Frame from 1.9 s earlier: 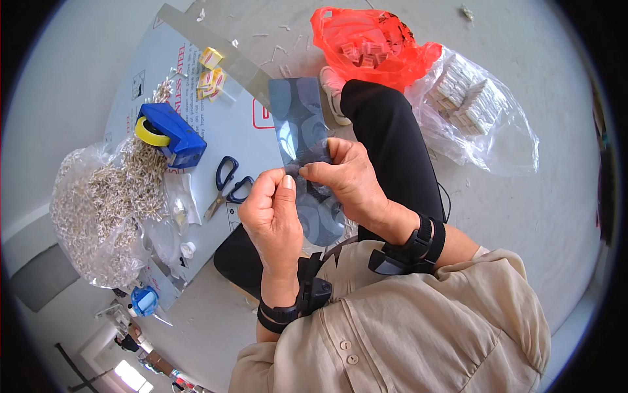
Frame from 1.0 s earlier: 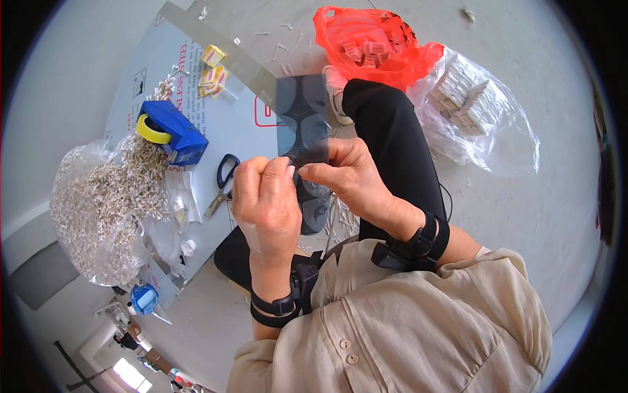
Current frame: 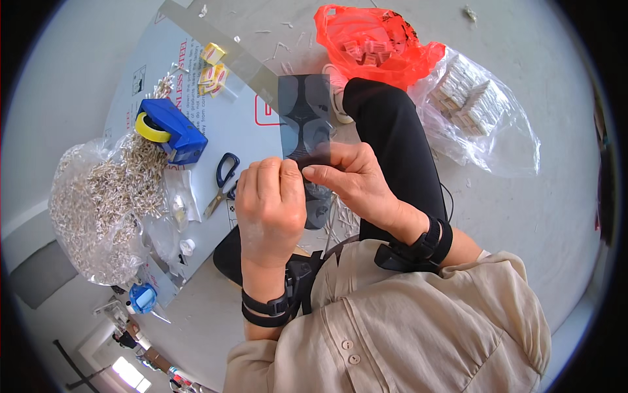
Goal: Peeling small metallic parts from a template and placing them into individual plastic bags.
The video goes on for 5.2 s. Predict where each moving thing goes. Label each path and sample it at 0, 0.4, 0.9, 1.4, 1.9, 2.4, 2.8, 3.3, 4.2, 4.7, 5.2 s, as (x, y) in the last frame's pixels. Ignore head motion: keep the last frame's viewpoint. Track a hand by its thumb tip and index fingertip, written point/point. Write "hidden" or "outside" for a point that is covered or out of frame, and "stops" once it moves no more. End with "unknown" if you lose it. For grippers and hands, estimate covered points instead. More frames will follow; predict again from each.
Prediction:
dark blue translucent film template: (307, 154) (304, 159) (303, 156) (307, 154) (308, 159) (310, 164) (328, 160) (331, 178) (312, 168) (309, 169) (315, 173)
left hand: (289, 173)/(286, 164) (278, 171)/(277, 177) (296, 169)/(284, 164) (285, 163)/(277, 176) (269, 165)/(268, 178) (261, 168)/(270, 179) (271, 175)/(259, 137) (299, 173)/(307, 159) (299, 164)/(293, 164) (288, 147)/(284, 157) (294, 164)/(291, 166)
right hand: (307, 173)/(299, 172) (310, 164)/(309, 179) (312, 165)/(308, 172) (317, 159)/(314, 173) (317, 161)/(312, 173) (320, 160)/(324, 176) (335, 151)/(345, 163) (331, 153)/(326, 167) (321, 156)/(320, 159) (322, 156)/(322, 161) (344, 134)/(343, 107)

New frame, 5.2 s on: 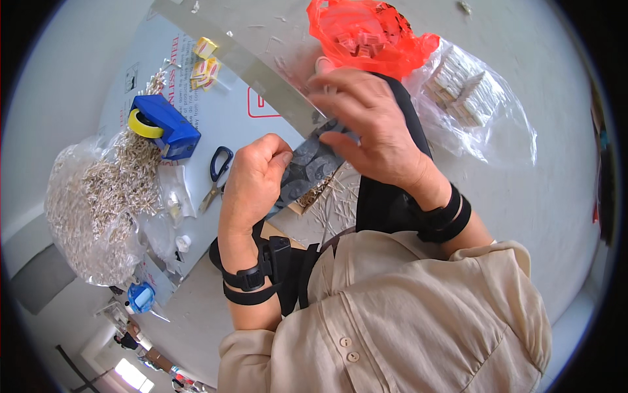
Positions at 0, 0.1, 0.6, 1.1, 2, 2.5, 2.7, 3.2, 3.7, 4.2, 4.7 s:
dark blue translucent film template: (308, 163) (307, 170) (315, 178) (313, 182) (311, 187) (307, 185) (307, 186) (309, 190) stops
left hand: (287, 154)/(284, 156) (291, 157)/(289, 157) (296, 163)/(297, 154) (293, 175)/(295, 167) (294, 180)/(297, 170) (288, 180)/(290, 162) (291, 181)/(290, 156) (289, 179)/(295, 168) (289, 177)/(292, 168) (285, 189)/(289, 186) (292, 193)/(292, 184)
right hand: (337, 123)/(335, 95) (324, 149)/(307, 135) (312, 157)/(312, 158) (305, 161)/(312, 166) (307, 164)/(307, 168) (310, 173)/(307, 171) (311, 175)/(308, 172) (308, 177)/(307, 174) (310, 177)/(307, 174) (303, 179)/(304, 180) (305, 174)/(308, 175)

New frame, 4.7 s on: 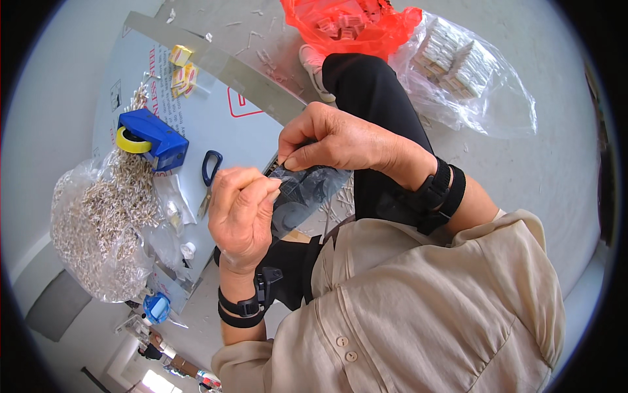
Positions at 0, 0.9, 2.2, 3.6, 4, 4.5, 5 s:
dark blue translucent film template: (293, 191) (289, 190) (298, 184) (293, 177) stops
left hand: (278, 191)/(275, 182) (252, 190)/(257, 177) (278, 182)/(279, 174) (275, 170)/(270, 155) (279, 157)/(274, 147) (279, 176)/(273, 158) (277, 177)/(273, 158)
right hand: (289, 170)/(293, 170) (297, 172)/(298, 169) (291, 162)/(297, 163) (294, 152)/(292, 147) (294, 158)/(294, 157) (298, 163)/(298, 162) (292, 165)/(300, 166)

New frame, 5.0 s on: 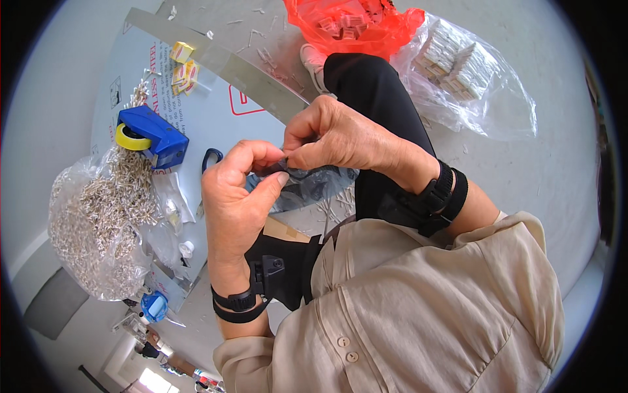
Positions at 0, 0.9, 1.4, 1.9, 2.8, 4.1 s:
left hand: (280, 176)/(276, 156) (277, 172)/(277, 163) (278, 169)/(277, 161) (270, 166)/(273, 166) (272, 174)/(272, 172) (277, 168)/(282, 161)

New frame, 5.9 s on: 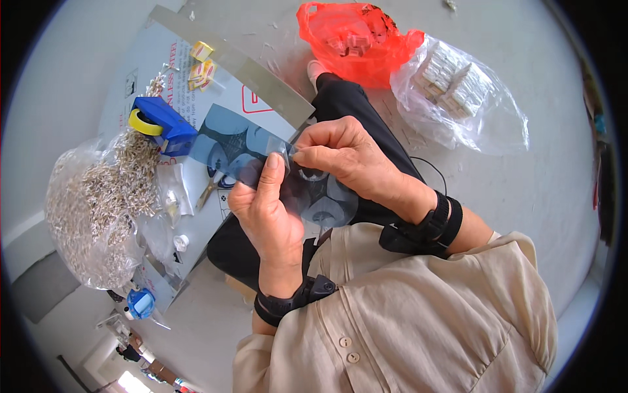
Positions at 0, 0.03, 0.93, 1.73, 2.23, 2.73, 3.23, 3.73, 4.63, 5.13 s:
dark blue translucent film template: (279, 167) (279, 169) (283, 198) (283, 197) (281, 196) (280, 190) (281, 173) (297, 178) (302, 186) (303, 188)
left hand: (275, 160)/(277, 154) (275, 162)/(276, 155) (281, 194)/(278, 184) (263, 191)/(271, 186) (273, 189)/(280, 182) (241, 193)/(253, 184) (293, 190)/(285, 181) (294, 179)/(291, 175) (291, 181)/(284, 186) (293, 177)/(286, 185)
right hand: (302, 161)/(305, 166) (303, 162)/(305, 168) (310, 188)/(311, 195) (309, 185)/(311, 192) (303, 188)/(309, 190) (300, 185)/(299, 185) (307, 174)/(307, 174) (307, 179)/(303, 175) stops

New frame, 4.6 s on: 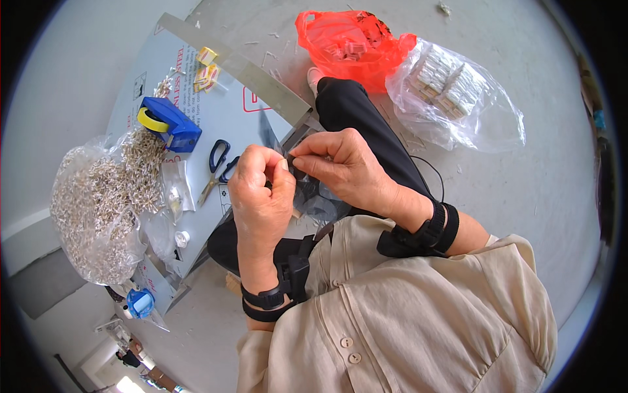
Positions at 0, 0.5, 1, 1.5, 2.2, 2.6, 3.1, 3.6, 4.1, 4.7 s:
dark blue translucent film template: (293, 169) (295, 170) (297, 174) (295, 177) (309, 178) (297, 170) (301, 176) (304, 180) (307, 179) (304, 172)
left hand: (283, 164)/(276, 167) (285, 161)/(278, 166) (284, 160)/(276, 170) (290, 160)/(278, 171) (279, 157)/(276, 171) (296, 162)/(274, 166) (294, 166)/(284, 172) (290, 168)/(284, 180) (286, 163)/(281, 178) (307, 159)/(286, 175)
right hand: (297, 165)/(295, 164) (301, 165)/(297, 162) (299, 163)/(296, 163) (302, 167)/(300, 167) (303, 168)/(302, 170) (306, 160)/(301, 159) (310, 162)/(306, 160) stops

